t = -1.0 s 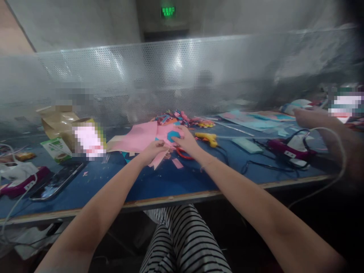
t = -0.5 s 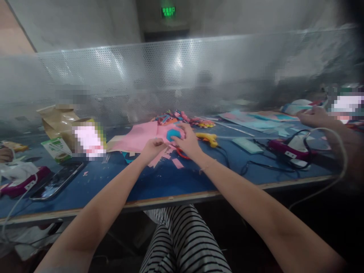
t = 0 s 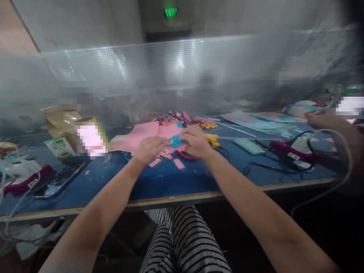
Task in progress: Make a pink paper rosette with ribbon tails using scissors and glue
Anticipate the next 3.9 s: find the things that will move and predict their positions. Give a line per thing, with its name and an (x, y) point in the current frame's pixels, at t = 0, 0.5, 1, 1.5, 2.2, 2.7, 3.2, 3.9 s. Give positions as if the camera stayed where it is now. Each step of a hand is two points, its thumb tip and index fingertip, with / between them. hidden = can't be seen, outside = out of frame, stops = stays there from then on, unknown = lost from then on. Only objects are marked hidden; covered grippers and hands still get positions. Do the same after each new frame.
pink paper rosette with blue center: (175, 141) (173, 143) (171, 144) (170, 144) (169, 136) (169, 135) (173, 139) (173, 140)
left hand: (164, 146)/(171, 143) (163, 145)/(169, 142) (164, 147)/(170, 144) (166, 148)/(169, 146) (167, 142)/(163, 135) (167, 140)/(162, 132) (157, 175)/(157, 158) (152, 167)/(148, 154)
right hand: (184, 143)/(179, 142) (182, 147)/(172, 145) (180, 148)/(171, 148) (176, 148)/(169, 148) (173, 139)/(174, 132) (175, 134)/(174, 129) (177, 137)/(181, 134) (177, 140)/(178, 137)

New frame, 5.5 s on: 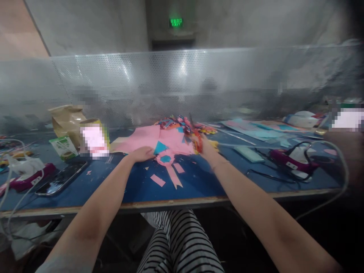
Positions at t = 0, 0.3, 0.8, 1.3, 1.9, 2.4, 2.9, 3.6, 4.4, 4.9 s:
red and yellow scissors: (196, 137) (195, 137) (195, 137) (196, 138) (182, 142) (185, 141) (178, 144) stops
cream paper strip: hidden hidden hidden (128, 142) (153, 149) (156, 153) (155, 157) (154, 157) (156, 154) (156, 154)
left hand: (154, 153)/(154, 150) (135, 142)/(133, 143) (138, 156)/(136, 148) (136, 140)/(138, 140) (151, 156)/(152, 153) (157, 150)/(155, 152) (170, 151)/(168, 153) (160, 146)/(160, 149) unknown
right hand: (190, 137)/(196, 137) (190, 138)/(195, 136) (191, 139)/(196, 136) (190, 138)/(196, 136) (185, 150)/(184, 142) (181, 148)/(182, 136) (172, 153)/(172, 139) (172, 154)/(173, 140) stops

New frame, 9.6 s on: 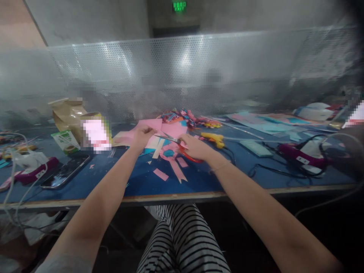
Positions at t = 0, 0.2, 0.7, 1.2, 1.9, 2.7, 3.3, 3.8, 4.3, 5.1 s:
red and yellow scissors: (181, 146) (181, 146) (181, 146) (180, 145) (181, 145) (184, 139) (184, 137) (192, 138) (189, 138) (183, 137)
cream paper strip: (158, 149) (158, 149) (158, 149) (158, 149) (158, 149) (158, 149) (158, 149) (159, 147) (159, 145) (159, 132)
pink paper strip: (155, 130) (155, 130) (156, 130) (155, 130) (152, 131) (171, 143) (175, 143) (189, 151) (189, 151) hidden
left hand: (157, 130)/(155, 132) (158, 131)/(155, 133) (158, 131)/(156, 133) (157, 130)/(154, 133) (156, 129)/(152, 134) (171, 140)/(169, 146) (171, 142)/(169, 145) (164, 146)/(158, 152) (161, 148)/(155, 152) (165, 132)/(163, 135)
right hand: (177, 150)/(178, 142) (177, 150)/(178, 142) (178, 150)/(178, 143) (177, 150)/(177, 143) (177, 150)/(178, 144) (174, 142)/(177, 137) (177, 142)/(178, 136) (189, 142)/(189, 140) unknown

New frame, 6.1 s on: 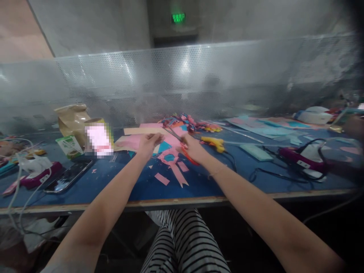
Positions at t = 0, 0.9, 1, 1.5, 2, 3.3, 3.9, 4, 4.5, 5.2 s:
red and yellow scissors: (182, 144) (181, 146) (181, 146) (181, 146) (182, 147) (184, 152) stops
cream paper strip: (146, 131) (148, 133) (149, 133) (148, 133) (150, 127) (159, 136) stops
left hand: (162, 133)/(161, 135) (165, 135)/(165, 137) (164, 135)/(165, 137) (163, 134)/(164, 137) (157, 131)/(154, 133) (159, 135)/(157, 137) stops
right hand: (176, 149)/(180, 142) (174, 150)/(178, 145) (174, 150)/(178, 145) (175, 149)/(178, 146) (175, 149)/(178, 145) (179, 156)/(182, 151) stops

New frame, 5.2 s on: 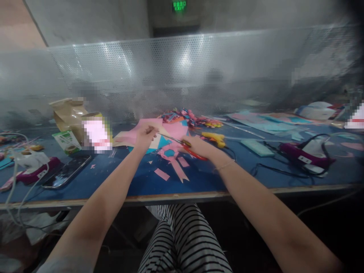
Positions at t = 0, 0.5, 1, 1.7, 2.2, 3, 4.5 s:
red and yellow scissors: (184, 145) (184, 145) (187, 147) (199, 147) (199, 147) (199, 147) hidden
left hand: (158, 129)/(157, 131) (158, 129)/(157, 131) (156, 131)/(155, 133) (157, 138)/(157, 138) (157, 137)/(156, 138) (160, 139)/(158, 139) (160, 139)/(159, 140)
right hand: (178, 150)/(183, 146) (179, 151)/(183, 146) (184, 150)/(188, 146) (169, 153)/(170, 153) (171, 149)/(173, 151) (169, 154)/(173, 160) (184, 141)/(190, 145)

